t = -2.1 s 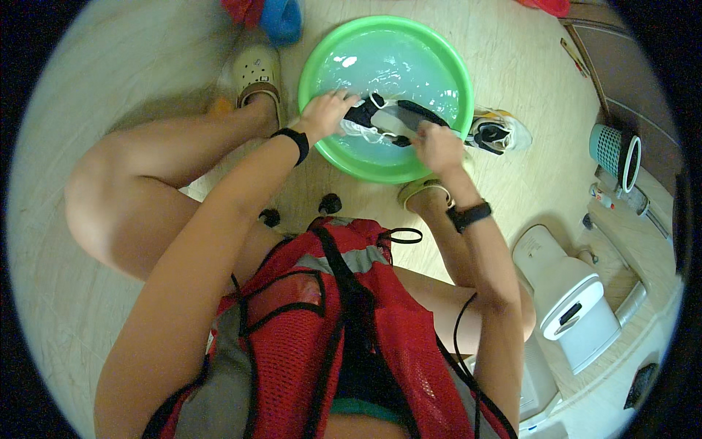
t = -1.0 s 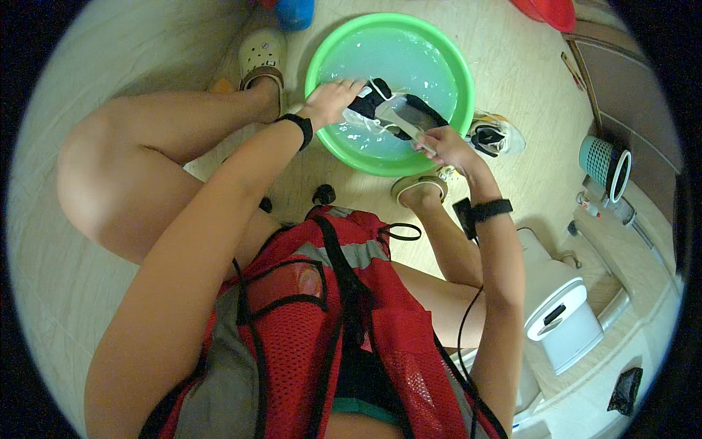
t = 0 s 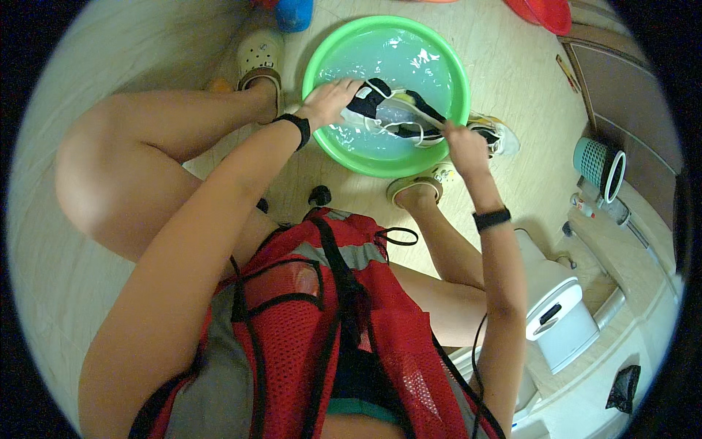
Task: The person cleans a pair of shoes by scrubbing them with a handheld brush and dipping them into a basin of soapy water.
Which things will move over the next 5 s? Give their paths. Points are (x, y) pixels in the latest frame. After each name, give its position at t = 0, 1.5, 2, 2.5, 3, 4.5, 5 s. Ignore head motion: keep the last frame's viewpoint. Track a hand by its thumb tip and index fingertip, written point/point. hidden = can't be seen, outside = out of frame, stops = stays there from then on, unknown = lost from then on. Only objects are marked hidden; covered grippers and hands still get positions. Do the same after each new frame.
long-handled brush with yellow bristles: (421, 114) (414, 120) (407, 133) (396, 122) (396, 118) (394, 126) (404, 127)
right hand: (448, 134)/(450, 131) (450, 132)/(448, 121) (416, 134)/(429, 158) (398, 132)/(417, 135) (405, 125)/(405, 120) (382, 126)/(407, 133) (401, 132)/(421, 139)

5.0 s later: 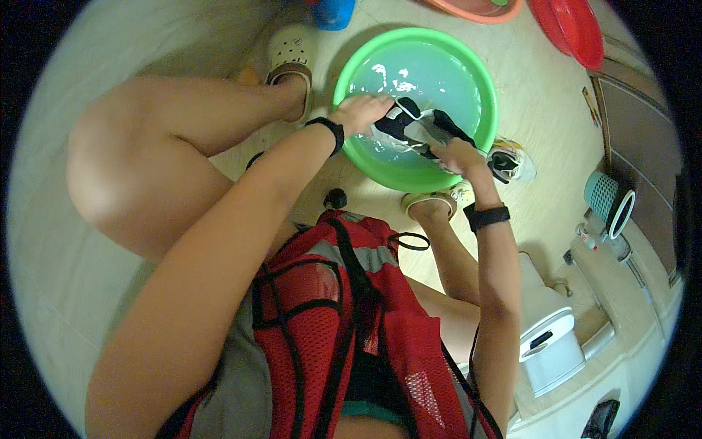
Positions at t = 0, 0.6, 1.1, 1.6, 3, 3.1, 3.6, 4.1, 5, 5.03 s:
long-handled brush with yellow bristles: (430, 142) (424, 138) (437, 146) (432, 149) (444, 140) (440, 135) (439, 140) (436, 141) (446, 145) (446, 144)
right hand: (427, 147)/(445, 156) (419, 141)/(438, 144) (442, 156)/(459, 164) (428, 151)/(444, 157) (448, 145)/(459, 147) (445, 141)/(454, 137) (444, 139)/(447, 134) (438, 147)/(449, 153) (441, 163)/(445, 161) (441, 161)/(446, 160)

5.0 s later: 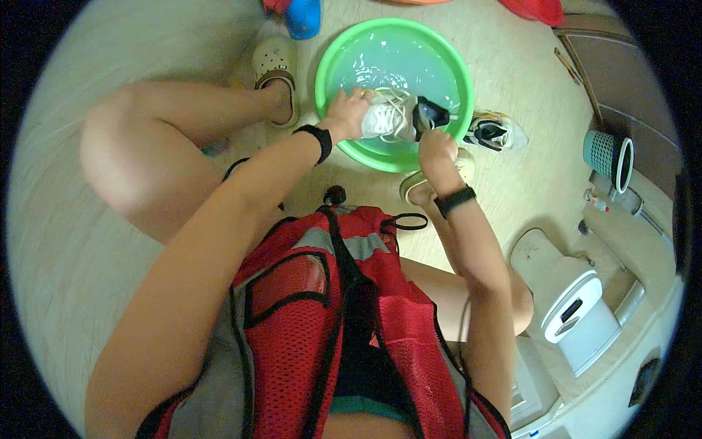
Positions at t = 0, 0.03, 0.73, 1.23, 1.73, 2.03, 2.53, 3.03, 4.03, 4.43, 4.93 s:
white, black and yellow sneaker: (399, 115) (399, 117) (400, 118) (397, 117) (400, 118) (399, 117) (397, 115) (397, 120) (392, 105) (392, 104) (410, 87)
long-handled brush with yellow bristles: (430, 127) (430, 127) (409, 133) (409, 128) (409, 128) (402, 128) (403, 125) (418, 140) (411, 119) (437, 115) (587, 199)
left hand: (353, 133)/(367, 92) (355, 132)/(368, 92) (358, 136)/(370, 99) (359, 137)/(368, 96) (359, 137)/(371, 97) (361, 140)/(371, 96) (362, 136)/(370, 95) (360, 138)/(372, 97) (373, 114)/(370, 115) (376, 117)/(369, 118) (374, 120)/(389, 81)
right hand: (429, 145)/(433, 144) (429, 144)/(434, 143) (400, 141)/(397, 147) (400, 141)/(398, 143) (394, 140)/(394, 140) (394, 145)/(395, 145) (395, 138)/(395, 141) (417, 157)/(418, 157) (409, 137)/(405, 143) (443, 130)/(441, 133) (574, 227)/(552, 234)

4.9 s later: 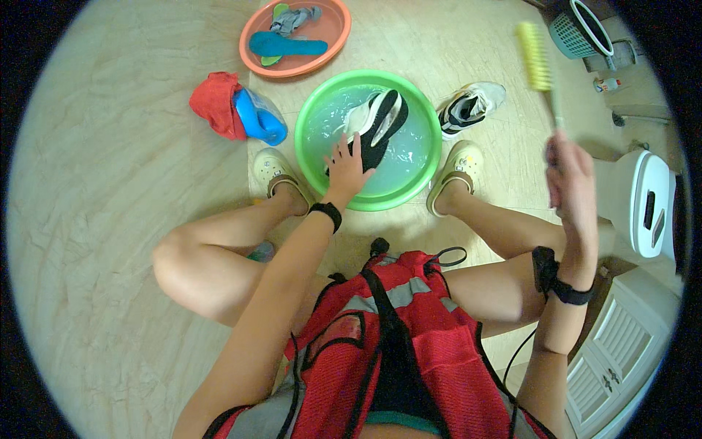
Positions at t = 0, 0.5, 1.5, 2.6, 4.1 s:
white, black and yellow sneaker: (372, 128) (368, 124) (363, 110) (375, 136) (362, 111)
long-handled brush with yellow bristles: (548, 93) (635, 147) (625, 151) (636, 156) (408, 80)
left hand: (366, 173)/(352, 137) (388, 166)/(348, 137) (371, 159)/(341, 115) (372, 178)/(362, 126) (342, 134)/(340, 93)
right hand: (559, 132)/(548, 159) (635, 172)/(627, 183) (622, 159)/(614, 168) (635, 174)/(630, 188) (410, 120)/(424, 121)

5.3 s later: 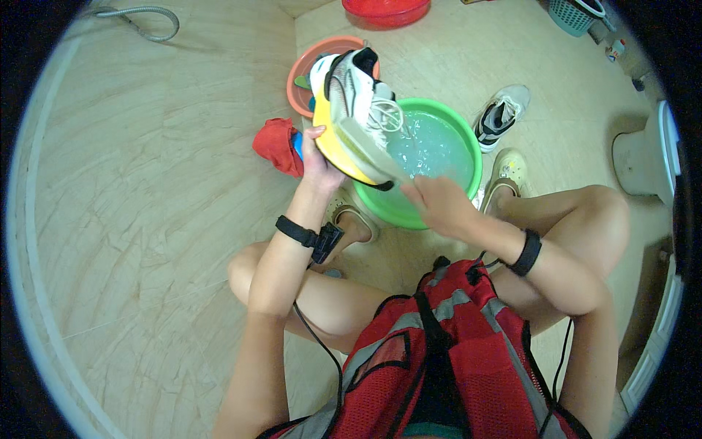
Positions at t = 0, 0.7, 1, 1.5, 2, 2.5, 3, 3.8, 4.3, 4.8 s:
white, black and yellow sneaker: (351, 113) (345, 110) (364, 118) (353, 116) (354, 115) (345, 116) (348, 117) (385, 131) (384, 136) (406, 113)
long-handled brush with yellow bristles: (386, 165) (376, 160) (401, 107) (389, 153) (406, 127) (389, 164) (389, 170) (418, 92) (431, 104) (456, 73)
left hand: (323, 126)/(347, 111) (309, 125)/(338, 104) (321, 122)/(356, 103) (310, 121)/(349, 103) (313, 121)/(349, 101) (305, 122)/(334, 103) (316, 123)/(346, 106) (361, 142)/(381, 135) (367, 160)/(369, 133) (395, 186)/(367, 115)
right hand: (403, 182)/(419, 187) (396, 179)/(410, 187) (406, 135)/(425, 143) (411, 156)/(429, 167) (418, 145)/(434, 161) (411, 180)/(431, 193) (407, 188)/(425, 200) (423, 118)/(443, 137) (435, 116)/(450, 137) (454, 63)/(459, 90)

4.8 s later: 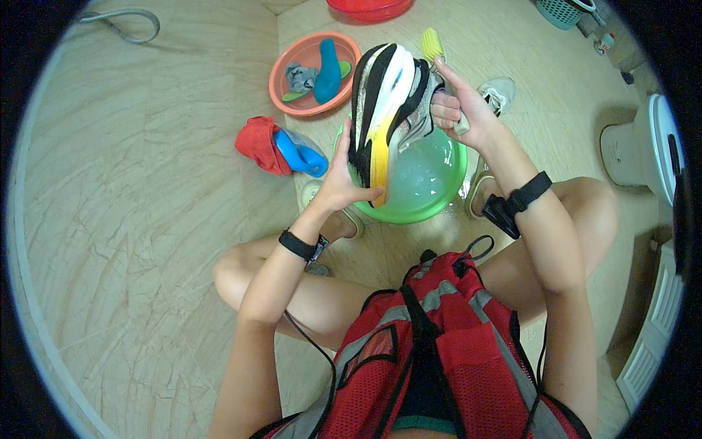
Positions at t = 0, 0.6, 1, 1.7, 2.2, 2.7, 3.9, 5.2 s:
white, black and yellow sneaker: (391, 113) (379, 152) (380, 170) (366, 142) (366, 145) (367, 145) (372, 150) (399, 144)
long-handled brush with yellow bristles: (442, 71) (394, 78) (369, 138) (388, 154) (392, 135) (416, 102) (422, 90) (604, 75)
left hand: (381, 187)/(350, 115) (349, 133)/(404, 159) (347, 149)/(386, 162) (347, 173)/(354, 148) (336, 167)/(360, 158) (325, 167)/(356, 151) (322, 175)/(367, 144) (386, 179)/(379, 132)
right hand: (440, 61)/(445, 89) (400, 126)/(398, 143) (398, 175)/(404, 174) (405, 165)/(425, 172) (409, 148)/(430, 162) (422, 131)/(440, 148) (432, 110)/(451, 123) (598, 77)/(593, 110)

